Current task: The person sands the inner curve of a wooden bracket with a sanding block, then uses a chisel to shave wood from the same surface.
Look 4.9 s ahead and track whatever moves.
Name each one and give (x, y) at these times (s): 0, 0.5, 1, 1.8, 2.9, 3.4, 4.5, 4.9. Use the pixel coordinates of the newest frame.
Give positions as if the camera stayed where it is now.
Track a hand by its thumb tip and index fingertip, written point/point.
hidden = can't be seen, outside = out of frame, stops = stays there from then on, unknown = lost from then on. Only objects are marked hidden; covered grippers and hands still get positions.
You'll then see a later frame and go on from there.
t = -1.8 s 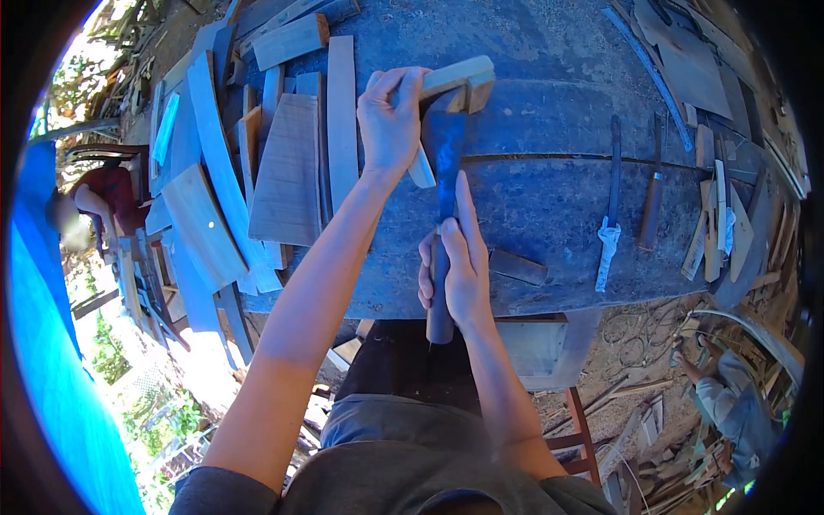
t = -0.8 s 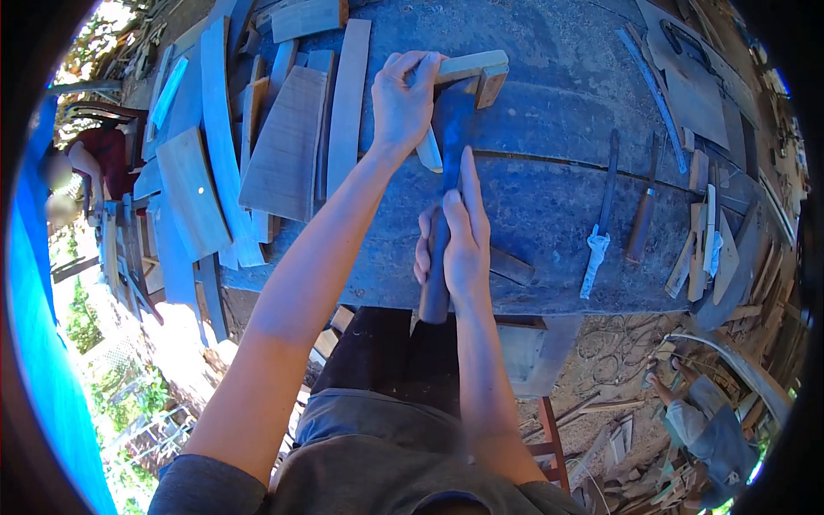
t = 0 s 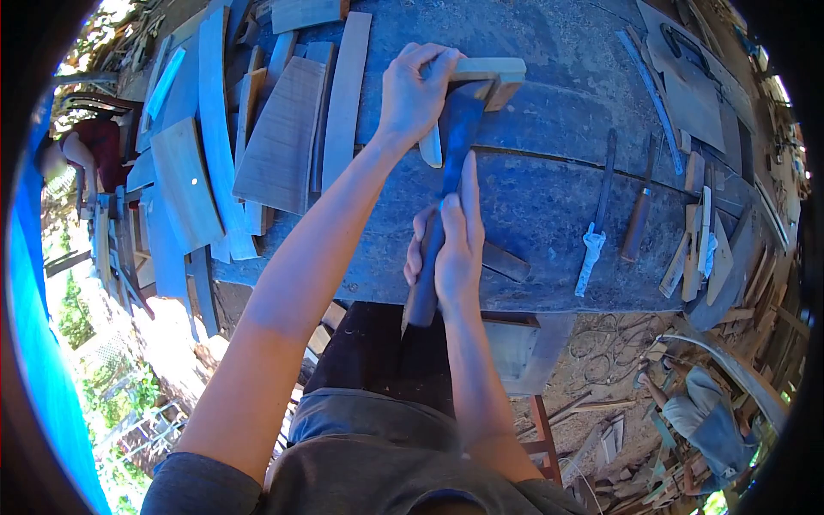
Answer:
wide chisel with wooden handle: (447, 201) (450, 189) (447, 235) (443, 221) (441, 216) (448, 193) (452, 214) (459, 216)
left hand: (450, 52)/(455, 56) (455, 53)/(460, 57) (465, 60)/(469, 64) (463, 62)/(463, 62) (461, 57)/(463, 62) (452, 59)/(455, 63) (467, 58)/(467, 65) (470, 59)/(471, 63)
right hand: (448, 198)/(464, 160) (459, 185)/(472, 145) (448, 233)/(462, 189) (447, 219)/(459, 176) (444, 218)/(461, 175) (453, 194)/(469, 157) (459, 209)/(474, 170) (463, 218)/(476, 175)

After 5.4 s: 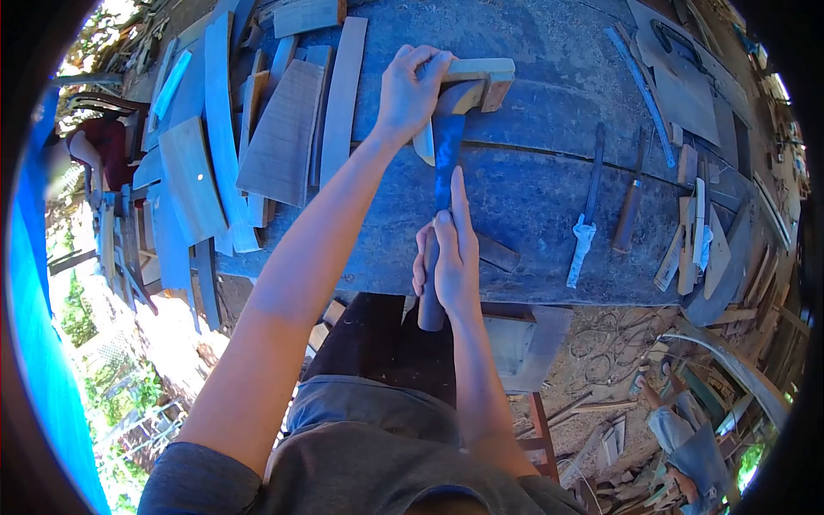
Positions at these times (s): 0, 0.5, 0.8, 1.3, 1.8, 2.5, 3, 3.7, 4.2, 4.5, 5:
wide chisel with wooden handle: (442, 215) (440, 213) (440, 196) (438, 220) (447, 187) (454, 194) (456, 201) (463, 200) (471, 195) (465, 177) (454, 230)
left hand: (452, 59)/(456, 65) (456, 61)/(459, 63) (457, 63)/(460, 68) (456, 62)/(459, 67) (449, 63)/(453, 69) (474, 78)/(485, 67) (473, 76)/(486, 62) (475, 77)/(486, 61) (481, 79)/(489, 64) (477, 66)/(487, 51) (449, 54)/(452, 57)
right hand: (443, 215)/(457, 175) (440, 214)/(454, 172) (440, 200)/(454, 162) (442, 214)/(460, 175) (455, 183)/(472, 150) (456, 199)/(474, 160) (467, 198)/(477, 164) (465, 200)/(474, 162) (477, 191)/(484, 154) (474, 170)/(481, 135) (458, 232)/(464, 189)

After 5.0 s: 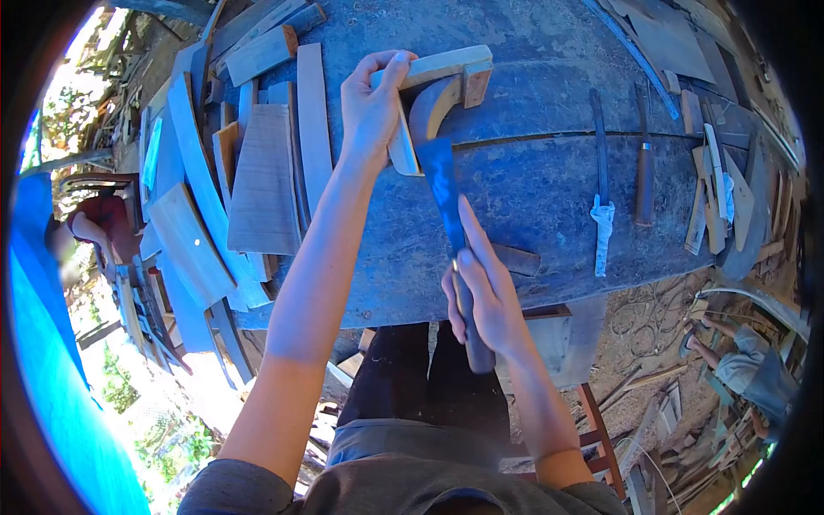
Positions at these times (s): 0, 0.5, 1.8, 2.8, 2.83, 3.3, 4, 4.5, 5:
wide chisel with wooden handle: (457, 252) (455, 271) (445, 236) (445, 243) (443, 235) (448, 202) (457, 221) (462, 212) (465, 225)
left hand: (404, 56)/(410, 59) (406, 59)/(412, 69) (404, 58)/(411, 66) (407, 60)/(413, 70) (407, 60)/(413, 70) (392, 64)/(405, 72) (423, 62)/(430, 55) (426, 65)/(429, 59) (432, 71)/(438, 62)
right hand: (462, 254)/(459, 203) (459, 275)/(461, 223) (449, 242)/(448, 190) (448, 246)/(452, 196) (446, 234)/(450, 184) (451, 195)/(456, 151) (463, 215)/(465, 169) (466, 206)/(466, 160) (468, 222)/(463, 176)

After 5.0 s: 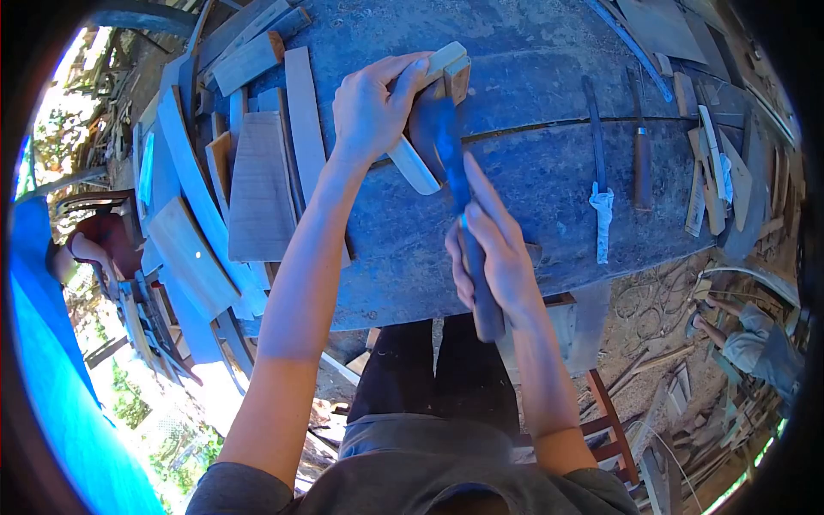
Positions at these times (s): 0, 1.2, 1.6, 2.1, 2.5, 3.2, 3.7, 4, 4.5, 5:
wooden bracket with curved brace: (421, 103) (427, 83) (427, 84) (432, 82) (428, 80) (430, 81) (434, 81) (434, 80) (441, 81) (446, 80)
wide chisel with wooden handle: (465, 216) (458, 239) (463, 252) (455, 219) (444, 184) (454, 194) (455, 206) (456, 197) (463, 207) (465, 214)
left hand: (422, 64)/(427, 55) (400, 53)/(388, 55) (400, 54)/(394, 55) (409, 56)/(394, 58) (407, 57)/(393, 59) (408, 58)/(394, 60) (409, 58)/(396, 62) (412, 59)/(401, 61) (416, 59)/(403, 61) (422, 59)/(412, 61)
right hand: (468, 213)/(459, 167) (459, 243)/(461, 190) (466, 251)/(465, 199) (461, 218)/(458, 170) (450, 190)/(451, 143) (457, 193)/(459, 147) (459, 204)/(463, 158) (459, 196)/(464, 151) (468, 202)/(471, 156) (472, 214)/(473, 165)

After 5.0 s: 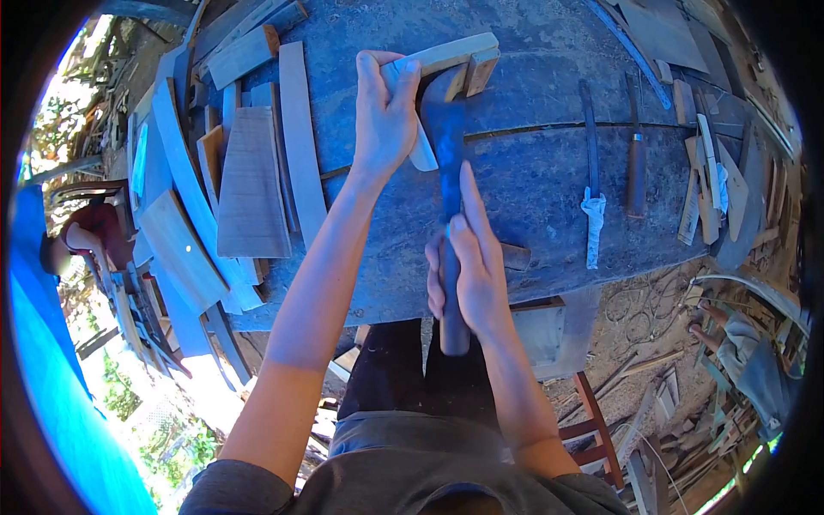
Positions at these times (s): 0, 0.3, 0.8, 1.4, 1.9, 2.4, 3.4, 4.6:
wooden bracket with curved brace: (438, 85) (438, 83) (442, 86) (445, 87) (447, 87) (446, 87) (447, 89) (382, 143)
wide chisel with wooden handle: (452, 223) (455, 197) (457, 208) (457, 222) (459, 201) (465, 204) (464, 216) (469, 247)
left hand: (414, 63)/(404, 64) (415, 61)/(400, 63) (417, 63)/(404, 66) (422, 63)/(409, 65) (424, 65)/(410, 65) (425, 65)/(413, 63) (422, 66)/(409, 68) (354, 141)/(348, 122)
right hand: (459, 223)/(462, 173) (462, 191)/(467, 145) (466, 199)/(471, 154) (466, 211)/(471, 166) (469, 193)/(476, 149) (479, 193)/(479, 151) (471, 207)/(475, 160) (459, 244)/(480, 200)

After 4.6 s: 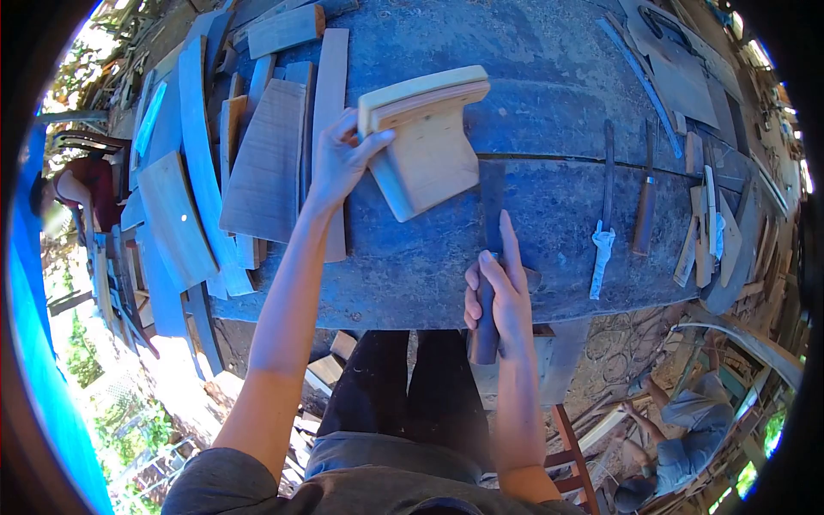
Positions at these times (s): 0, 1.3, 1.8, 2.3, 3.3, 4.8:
wooden bracket with curved brace: (422, 142) (472, 192) (470, 187) (476, 184) (421, 124) (424, 119)
wide chisel with wooden handle: (491, 260) (458, 314) (483, 319) (490, 323) (485, 269) (465, 200)
left hand: (395, 134)/(389, 115) (423, 160)/(424, 168) (414, 153)/(424, 167) (427, 161)/(427, 159) (369, 197)/(322, 140) (429, 73)/(431, 69)
right hand: (484, 255)/(505, 217) (479, 306)/(455, 267) (504, 305)/(478, 271) (506, 312)/(468, 281) (488, 278)/(493, 228) (463, 229)/(472, 162)

